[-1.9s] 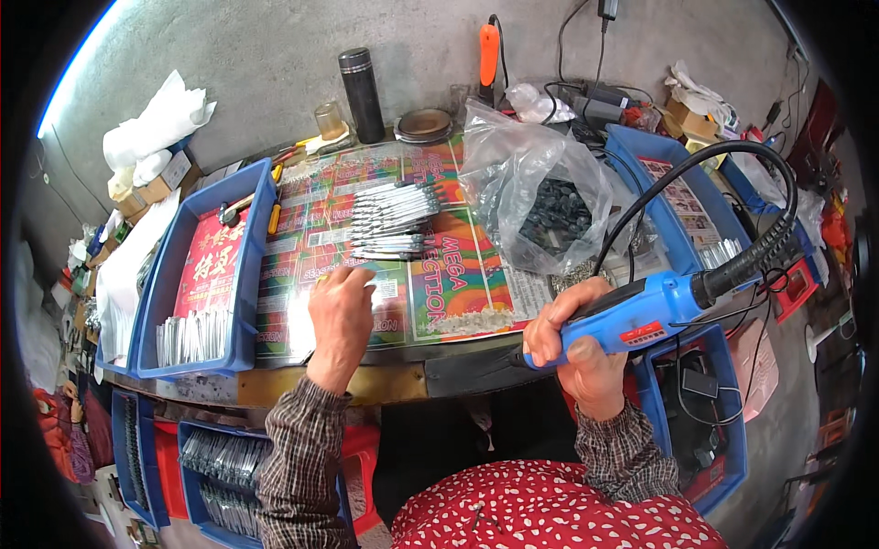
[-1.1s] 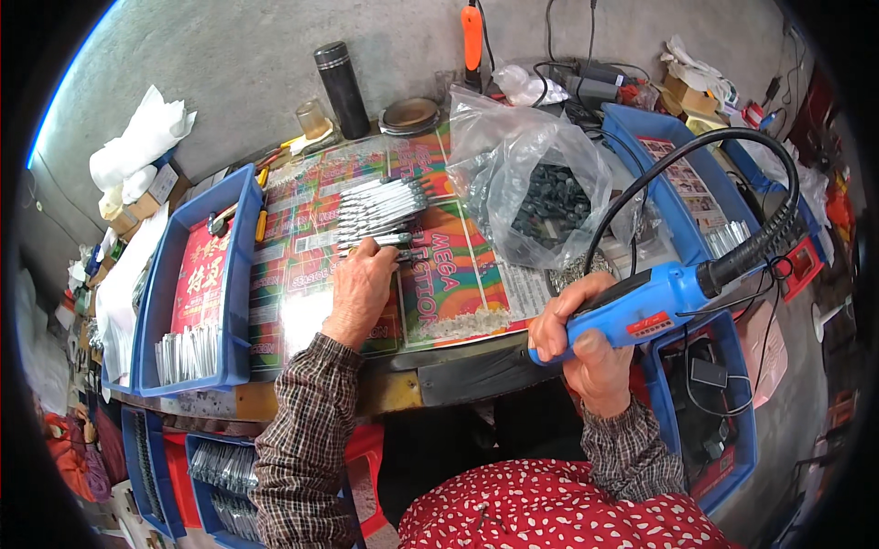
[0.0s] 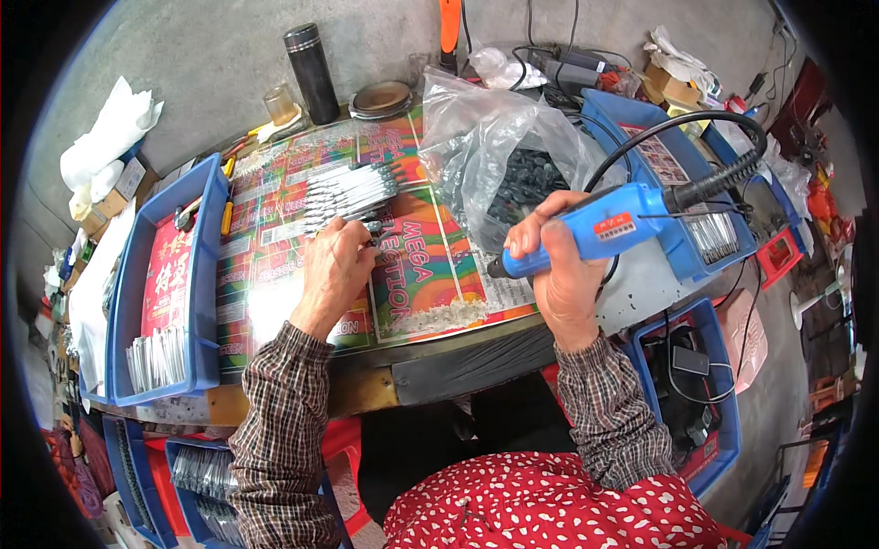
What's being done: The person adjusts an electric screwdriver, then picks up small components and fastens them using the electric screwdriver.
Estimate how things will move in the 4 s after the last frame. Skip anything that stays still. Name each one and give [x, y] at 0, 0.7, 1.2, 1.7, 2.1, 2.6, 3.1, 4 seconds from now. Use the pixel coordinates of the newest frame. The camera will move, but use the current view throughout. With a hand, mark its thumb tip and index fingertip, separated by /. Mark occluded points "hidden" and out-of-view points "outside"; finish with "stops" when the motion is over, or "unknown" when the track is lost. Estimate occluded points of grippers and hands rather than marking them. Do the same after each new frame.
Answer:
blue electric screwdriver: [593, 226] [577, 213] [608, 273] [608, 281] [609, 288] [610, 253] [555, 215] [610, 285]
silver drawing compass with black head: [371, 237] [384, 282] [445, 349] [443, 352] [445, 354] hidden hidden [443, 358]
left hand: [369, 252]/[362, 242] [395, 288]/[390, 271] [441, 354]/[441, 343] [438, 360]/[435, 353] [436, 355]/[441, 335] [438, 359]/[442, 342] [436, 362]/[440, 346] [435, 362]/[437, 351]
right hand: [540, 221]/[548, 206] [527, 207]/[535, 189] [601, 282]/[569, 239] unknown

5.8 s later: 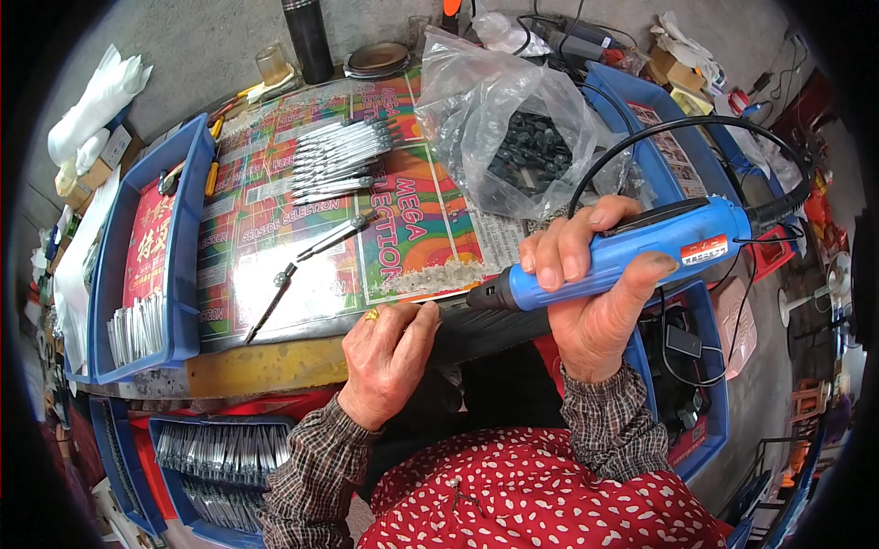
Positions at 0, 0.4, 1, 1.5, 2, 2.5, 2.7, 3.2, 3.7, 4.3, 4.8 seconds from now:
blue electric screwdriver: [632, 254] [638, 260] [636, 305] [613, 346] [602, 364] [588, 370] [583, 365] [560, 344] [562, 367] [538, 364] [557, 351]
silver drawing compass with black head: hidden [439, 324] [409, 360] [408, 380] [425, 385] [432, 369] stops
right hand: [688, 276]/[597, 219] [683, 283]/[606, 216] [695, 357]/[594, 261] [634, 414]/[547, 298] [600, 439]/[521, 319] [592, 443]/[512, 328] [583, 436]/[507, 325] [456, 434]/[444, 329] [493, 469]/[450, 342] [463, 445]/[432, 327] [480, 432]/[450, 322]

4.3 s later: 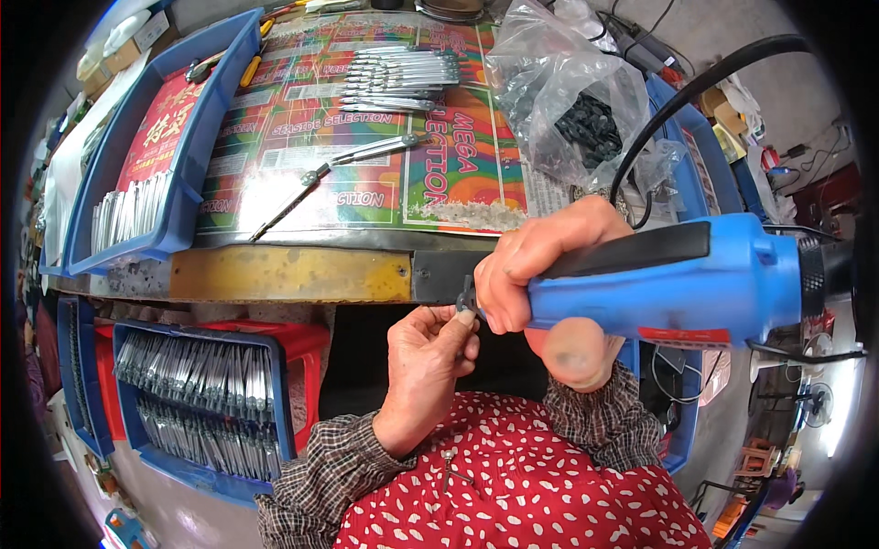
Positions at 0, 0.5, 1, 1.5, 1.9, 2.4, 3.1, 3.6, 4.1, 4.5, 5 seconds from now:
blue electric screwdriver: [648, 285] [661, 279] [692, 266] [683, 245] [683, 234] [686, 220] [634, 156] [670, 204] [681, 217] [679, 216] [672, 191]
silver drawing compass with black head: [466, 303] [465, 301] [396, 275] [331, 191] [307, 202] stops
silver drawing compass with black head: [378, 150] [378, 150] [378, 150] [378, 150] [393, 150] [405, 145] [425, 171] [445, 214] [466, 259] hidden hidden
left hand: [469, 310]/[470, 318] [468, 307]/[469, 314] [386, 282]/[386, 266] [304, 201]/[309, 191] [377, 160]/[377, 144] [400, 148]/[399, 135] [433, 183]/[432, 170] [455, 256]/[468, 240] [452, 264]/[459, 254] [450, 260]/[469, 237] [447, 264]/[468, 244]
right hand: [570, 361]/[522, 240] [586, 350]/[544, 239] [675, 303]/[631, 221] [657, 269]/[629, 210] [651, 251]/[627, 200] [656, 214]/[642, 179] [590, 132]/[605, 121] [672, 202]/[636, 162] [729, 255]/[649, 178] [728, 253]/[645, 176] [661, 180]/[644, 148]

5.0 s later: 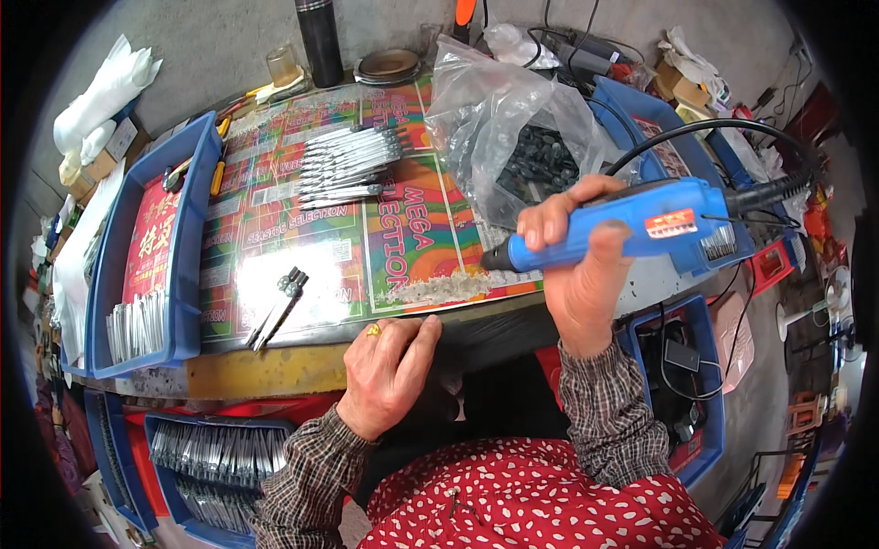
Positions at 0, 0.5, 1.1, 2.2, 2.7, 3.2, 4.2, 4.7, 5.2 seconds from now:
blue electric screwdriver: [618, 226] [588, 186] [541, 167] [616, 258] [615, 270] [618, 271] [627, 274] stops
silver drawing compass with black head: hidden hidden hidden [417, 334] [433, 334] [436, 334] hidden hidden hidden
left hand: [422, 338]/[433, 320] [421, 342]/[434, 322] [422, 348]/[432, 325] [403, 337]/[405, 331] [424, 339]/[424, 335] [424, 337]/[430, 314] [424, 334]/[431, 321] stops
right hand: [598, 222]/[582, 185] [547, 175]/[546, 155] [487, 166]/[492, 145] [610, 280]/[545, 222] [681, 300]/[576, 233] [681, 302]/[580, 235] [686, 302]/[590, 235] unknown

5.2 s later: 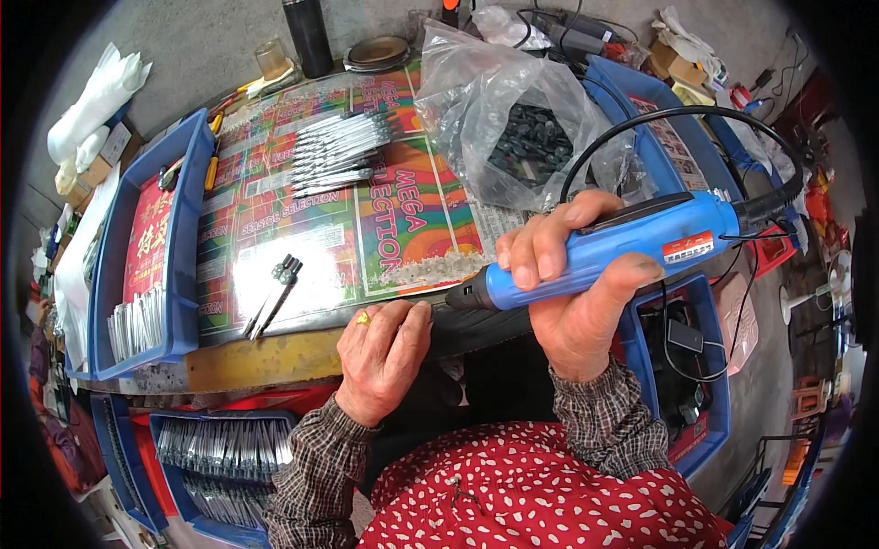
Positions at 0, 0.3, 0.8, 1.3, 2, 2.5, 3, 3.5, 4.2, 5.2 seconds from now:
blue electric screwdriver: [614, 250] [613, 250] [612, 251] [620, 251] [623, 253] [625, 255] [648, 279] [621, 321] [592, 353] [550, 361]
silver drawing compass with black head: hidden [429, 314] hidden hidden hidden [430, 315] [405, 330] [401, 360] [429, 371] [438, 357]
left hand: [418, 321]/[424, 304] [418, 323]/[419, 303] [419, 320]/[426, 299] [418, 318]/[424, 297] [414, 317]/[419, 297] [416, 320]/[422, 298] [407, 342]/[401, 320] [405, 369]/[405, 353] [431, 370]/[437, 365] [441, 360]/[446, 363]

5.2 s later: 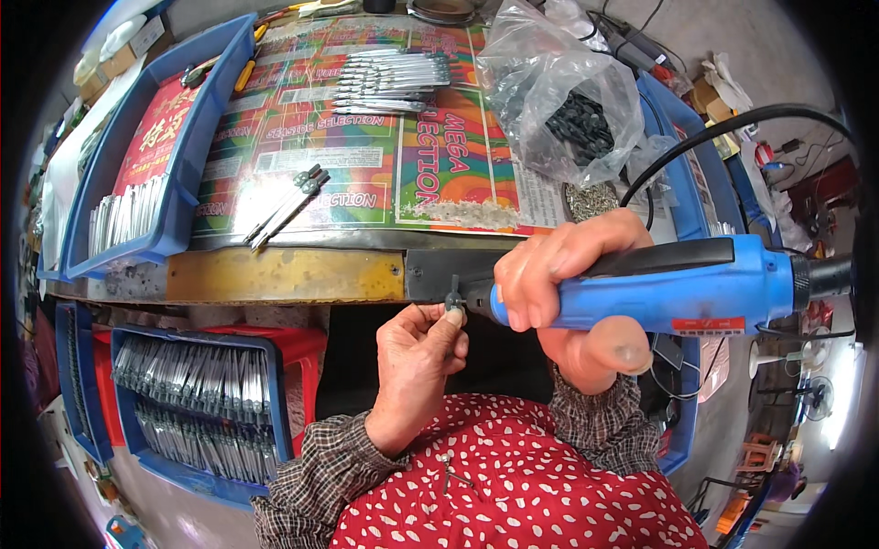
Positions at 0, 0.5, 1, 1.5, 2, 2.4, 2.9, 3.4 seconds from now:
blue electric screwdriver: [646, 288] [645, 267] [636, 284] [626, 283] [635, 264] [670, 282] [660, 254] [643, 254]
silver drawing compass with black head: [455, 305] [456, 302] [456, 302] [456, 303] [456, 300] [449, 318] [297, 188] hidden
left hand: [458, 309]/[460, 313] [460, 309]/[461, 315] [460, 308]/[461, 314] [463, 309]/[465, 315] [459, 305]/[461, 311] [448, 320]/[452, 313] [302, 209]/[283, 185] [324, 198]/[295, 192]
right hand: [647, 372]/[558, 247] [605, 340]/[530, 223] [593, 391]/[518, 233] [590, 395]/[517, 245] [575, 346]/[506, 230] [678, 352]/[582, 248] [666, 278]/[608, 222] [665, 259]/[612, 214]

